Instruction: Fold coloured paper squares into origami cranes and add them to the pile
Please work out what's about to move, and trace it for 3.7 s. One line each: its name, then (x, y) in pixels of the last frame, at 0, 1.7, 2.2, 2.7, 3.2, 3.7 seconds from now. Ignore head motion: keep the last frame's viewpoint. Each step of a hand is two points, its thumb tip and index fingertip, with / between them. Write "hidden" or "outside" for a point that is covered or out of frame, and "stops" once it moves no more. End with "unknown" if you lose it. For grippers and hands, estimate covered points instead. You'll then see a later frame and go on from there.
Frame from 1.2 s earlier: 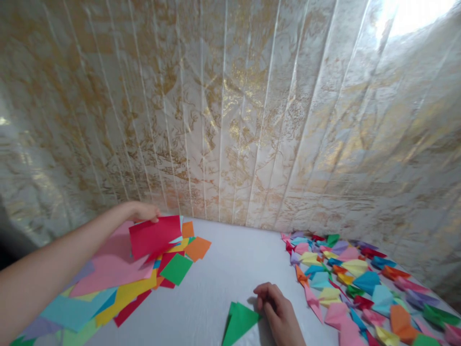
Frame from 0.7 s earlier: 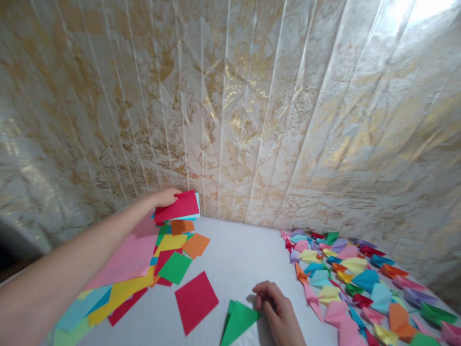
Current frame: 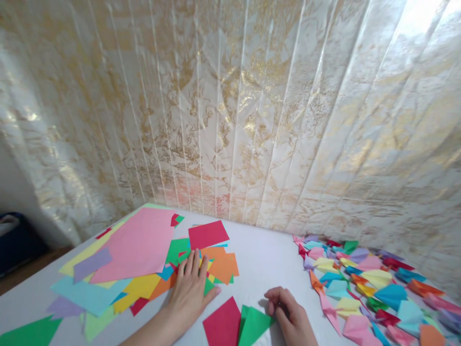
partly folded green origami paper: (253, 324) (253, 324) (255, 333) (287, 313) stops
red paper square: (223, 325) (213, 327) (213, 298) (216, 288) (224, 264) (228, 270)
blue paper square: hidden hidden (170, 318) (180, 310) (176, 298) (202, 326)
yellow paper rectangle: (137, 290) hidden (135, 309) (143, 297) (144, 304) (138, 288)
right hand: (275, 307)/(266, 302) outside/(218, 286) outside/(250, 329) (209, 322)/(222, 275) (215, 281)/(224, 251) (222, 295)/(228, 266)

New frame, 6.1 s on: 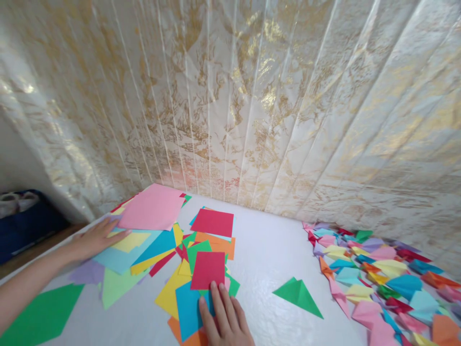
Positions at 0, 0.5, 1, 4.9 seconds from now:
red paper square: (209, 270) (203, 252) stops
blue paper square: (192, 308) (191, 282) stops
small lavender paper square: hidden (108, 229) (118, 222) (220, 278)
light green paper rectangle: (120, 285) (120, 285) (120, 285) (144, 339)
right hand: (201, 320)/(196, 294) (202, 335)/(207, 281) (216, 334)/(211, 292) outside/(165, 300)

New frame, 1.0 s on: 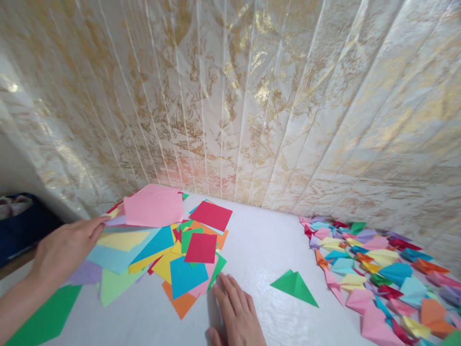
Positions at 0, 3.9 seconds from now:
small lavender paper square: (115, 221) (219, 273)
light green paper rectangle: (118, 284) (145, 333)
left hand: (110, 229)/(118, 224) (149, 270)/(156, 250)
right hand: (217, 326)/(210, 287) outside/(165, 296)

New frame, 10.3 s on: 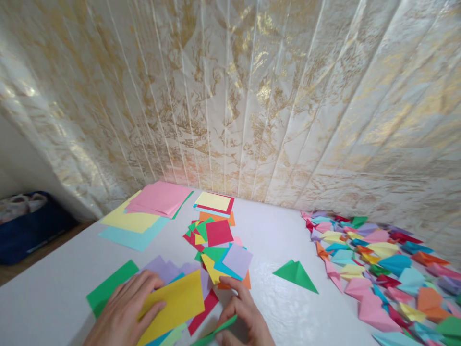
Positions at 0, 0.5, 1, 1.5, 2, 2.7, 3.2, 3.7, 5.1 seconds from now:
partly folded green origami paper: (295, 275) (295, 275) (295, 275) (295, 275) (295, 275) (295, 275) (295, 275) (295, 275) (303, 268)
small lavender paper square: (237, 260) (237, 260) (237, 260) (237, 260) (237, 260) (237, 260) (237, 260) (229, 250) hidden
green paper rectangle: (215, 334) (203, 326) (192, 318) (223, 281) (220, 228) (212, 201) stops
large green paper rectangle: (110, 287) (110, 287) (110, 287) (110, 287) (110, 287) (110, 287) (124, 271) (146, 253) (146, 256)
light green paper rectangle: (175, 336) (173, 327) (172, 316) (169, 304) (169, 304) (169, 304) (169, 304) (171, 271) (167, 271)
lavender paper sheet: hidden hidden (203, 297) (203, 297) (203, 297) (203, 297) (199, 263) (197, 247) (197, 247)
right hand: (214, 333)/(216, 328) (218, 323)/(209, 320) (217, 305)/(222, 297) (238, 289)/(237, 283) (255, 275)/(254, 267) (227, 305)/(220, 289) (207, 303)/(203, 264) (233, 271)/(225, 244) (306, 274)/(302, 248)

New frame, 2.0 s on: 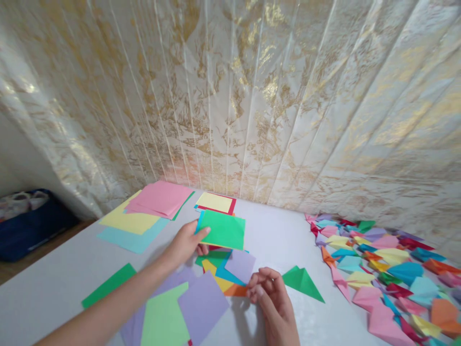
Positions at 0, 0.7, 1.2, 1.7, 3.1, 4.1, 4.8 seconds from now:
partly folded green origami paper: (302, 282) (302, 282) (302, 282) (302, 282) (309, 275) (276, 294) (279, 292)
small lavender paper square: (241, 265) (241, 265) (241, 265) (231, 256) hidden hidden hidden
green paper rectangle: (222, 231) (214, 202) stops
large green paper rectangle: (108, 286) (108, 286) (119, 279) (144, 258) stops
light green paper rectangle: (166, 317) (166, 317) (166, 317) (171, 278) (167, 275) stops
lavender paper sheet: (204, 307) (204, 307) (200, 268) (196, 254) stops
left hand: (215, 227)/(212, 234) (191, 237)/(192, 219) outside/(156, 284) (157, 289)/(157, 254) (267, 318)/(285, 270) (266, 345)/(282, 322) (263, 329)/(275, 299)
right hand: (259, 283)/(257, 273) (229, 314)/(222, 297) (207, 311)/(204, 268) (235, 277)/(227, 248) (312, 281)/(308, 254) (286, 313)/(281, 318) (283, 281)/(281, 286)

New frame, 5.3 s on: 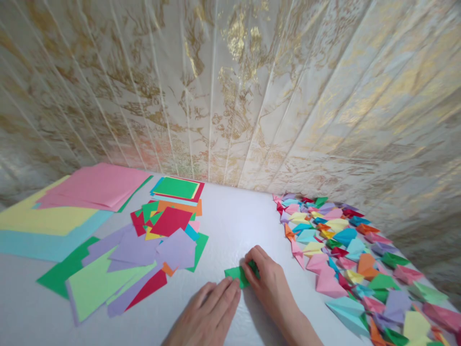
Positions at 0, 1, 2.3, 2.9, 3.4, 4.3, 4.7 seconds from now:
partly folded green origami paper: (240, 275) (242, 277) (248, 279) (237, 298) (246, 295) (237, 278) (237, 273)
left hand: (224, 314)/(243, 291) outside/(243, 292) (226, 321)/(246, 289) (234, 340)/(239, 292) (228, 314)/(244, 292) (224, 320)/(233, 292) outside/(239, 293)
right hand: (248, 263)/(247, 269) (250, 286)/(239, 267) (257, 289)/(237, 262) (247, 287)/(234, 283) (260, 289)/(243, 284) (239, 267)/(237, 267) (237, 264)/(236, 268)

